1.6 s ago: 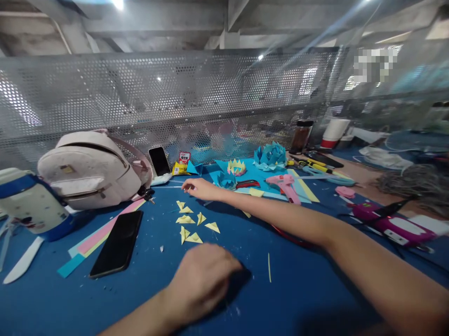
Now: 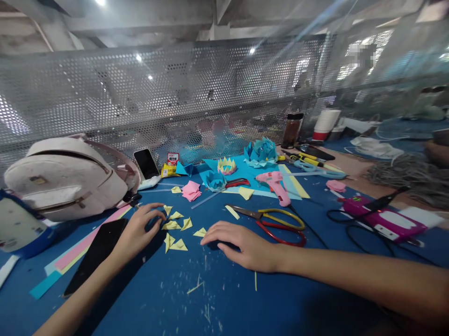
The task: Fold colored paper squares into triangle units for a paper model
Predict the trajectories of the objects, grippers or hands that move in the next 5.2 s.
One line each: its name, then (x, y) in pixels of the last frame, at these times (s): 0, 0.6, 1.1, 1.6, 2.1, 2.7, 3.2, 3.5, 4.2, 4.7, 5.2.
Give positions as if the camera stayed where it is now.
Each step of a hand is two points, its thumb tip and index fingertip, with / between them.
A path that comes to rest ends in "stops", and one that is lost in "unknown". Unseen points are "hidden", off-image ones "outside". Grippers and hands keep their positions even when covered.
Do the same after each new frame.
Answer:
yellow paper triangle: (201, 232) (201, 232) (201, 232) (201, 232) (201, 232) (201, 232) (201, 232) (201, 239) (200, 252) stops
yellow paper triangle: (187, 224) (187, 224) (187, 224) (187, 224) (187, 224) (187, 224) (187, 224) (187, 224) (193, 226) (197, 226) (198, 227)
yellow paper triangle: (169, 242) (169, 242) (169, 242) (169, 242) (169, 242) (166, 245) (160, 248) stops
left hand: (160, 219)/(165, 222) (160, 217)/(160, 216) (155, 218)/(154, 218) (143, 220)/(161, 212) (151, 222)/(171, 219) (146, 231)/(169, 237) (151, 243)/(175, 248) (155, 232)/(181, 227) (165, 239)/(192, 229) (166, 240)/(195, 231) (165, 240)/(193, 233)
right hand: (219, 245)/(201, 247) (220, 243)/(205, 253) (220, 244)/(206, 252) (220, 244)/(207, 254) (220, 244)/(208, 255) (220, 244)/(208, 258) (220, 235)/(205, 230) (218, 247)/(200, 236) (219, 253)/(198, 249) (220, 254)/(198, 251) (222, 255)/(199, 249)

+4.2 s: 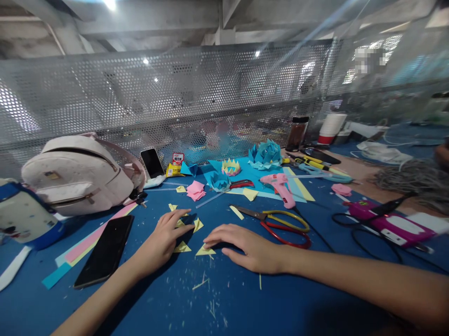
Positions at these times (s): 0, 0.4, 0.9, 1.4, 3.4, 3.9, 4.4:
left hand: (170, 236)/(197, 227) (172, 237)/(200, 230) (171, 237)/(198, 231) (173, 232)/(194, 230) (182, 228)/(199, 228) (186, 171)/(183, 166) (188, 165)/(183, 163)
right hand: (224, 251)/(204, 246) (225, 253)/(204, 249) (227, 253)/(205, 246) (281, 224)/(279, 230) (297, 167)/(294, 166) (342, 162)/(356, 152) unknown

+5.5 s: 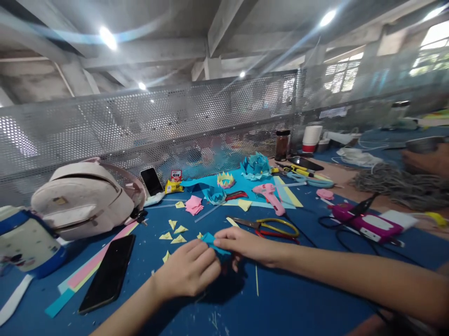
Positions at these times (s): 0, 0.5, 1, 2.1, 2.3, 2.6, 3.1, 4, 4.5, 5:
creased blue paper piece: (214, 244) (215, 230) (221, 246) (220, 247) (215, 246) (210, 247) (222, 246) (219, 253) (212, 256) (212, 259)
left hand: (219, 266)/(215, 269) (202, 254)/(205, 258) (213, 240)/(209, 241) (215, 241)/(205, 243) (209, 235)/(207, 242) (203, 228)/(202, 241) (213, 241)/(217, 230) (205, 228)/(207, 241) (198, 228)/(199, 242) (196, 231)/(199, 240)
right hand: (211, 246)/(216, 254) (220, 225)/(226, 233) unknown

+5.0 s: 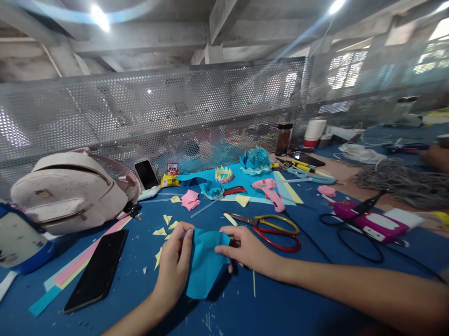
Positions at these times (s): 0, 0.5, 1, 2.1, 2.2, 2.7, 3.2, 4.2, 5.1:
creased blue paper piece: (207, 261) (204, 256) (199, 249) (199, 245) (199, 245) (200, 247) (201, 239) (238, 249) (182, 164)
left hand: (191, 229)/(195, 238) (187, 223)/(190, 231) (184, 217)/(184, 227) (182, 217)/(182, 220) (184, 218)/(183, 219) (184, 218)/(184, 218) (188, 215)/(186, 206) (217, 256)/(222, 248) (182, 164)/(179, 160)
right hand: (211, 249)/(220, 248) (212, 259)/(212, 255) (213, 267)/(213, 254) (215, 253)/(213, 245) (216, 252)/(213, 243) (216, 260)/(211, 245) (215, 251)/(211, 237) (240, 233)/(230, 230) (253, 245)/(248, 250)

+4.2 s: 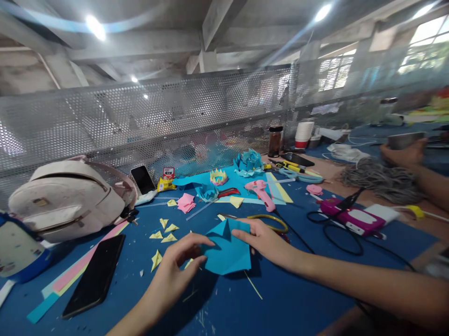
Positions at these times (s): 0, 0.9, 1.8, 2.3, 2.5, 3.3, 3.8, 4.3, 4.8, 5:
creased blue paper piece: (227, 247) (177, 169) (179, 179) (180, 184) stops
rectangular blue paper sheet: (191, 180) (191, 180) (185, 163) (186, 160) (187, 159) (210, 252) (222, 283) (232, 294) (229, 300) (232, 302)
left hand: (207, 254)/(212, 246) (176, 169)/(174, 165) (187, 163)/(184, 161) unknown
right hand: (228, 231)/(221, 230) (241, 242)/(238, 248) (250, 244)/(251, 258) (247, 246)/(247, 258) (248, 234)/(241, 237) (236, 218)/(241, 219) (250, 260)/(251, 253) (245, 261)/(231, 245) (236, 261)/(229, 266) (241, 271)/(225, 267)

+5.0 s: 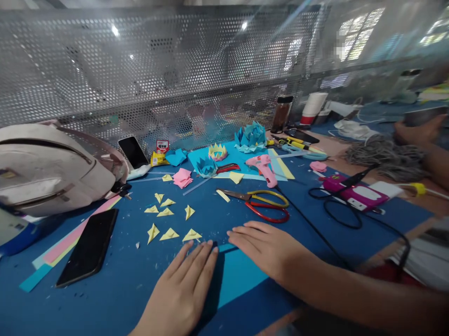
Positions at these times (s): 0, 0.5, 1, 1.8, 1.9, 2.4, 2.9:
rectangular blue paper sheet: (234, 273) (232, 272) (232, 271) (237, 275) (237, 275) (229, 285) (228, 288)
left hand: (200, 276)/(220, 251) (205, 302)/(221, 269) (216, 309)/(227, 272) (186, 256)/(190, 235) (187, 256)/(191, 244) (186, 272)/(209, 259) (191, 301)/(215, 273)
right hand: (244, 245)/(227, 240) (250, 288)/(228, 253) (251, 275)/(231, 252) (244, 245)/(232, 236) (251, 257)/(235, 241) (247, 262)/(236, 265) (260, 299)/(230, 282)

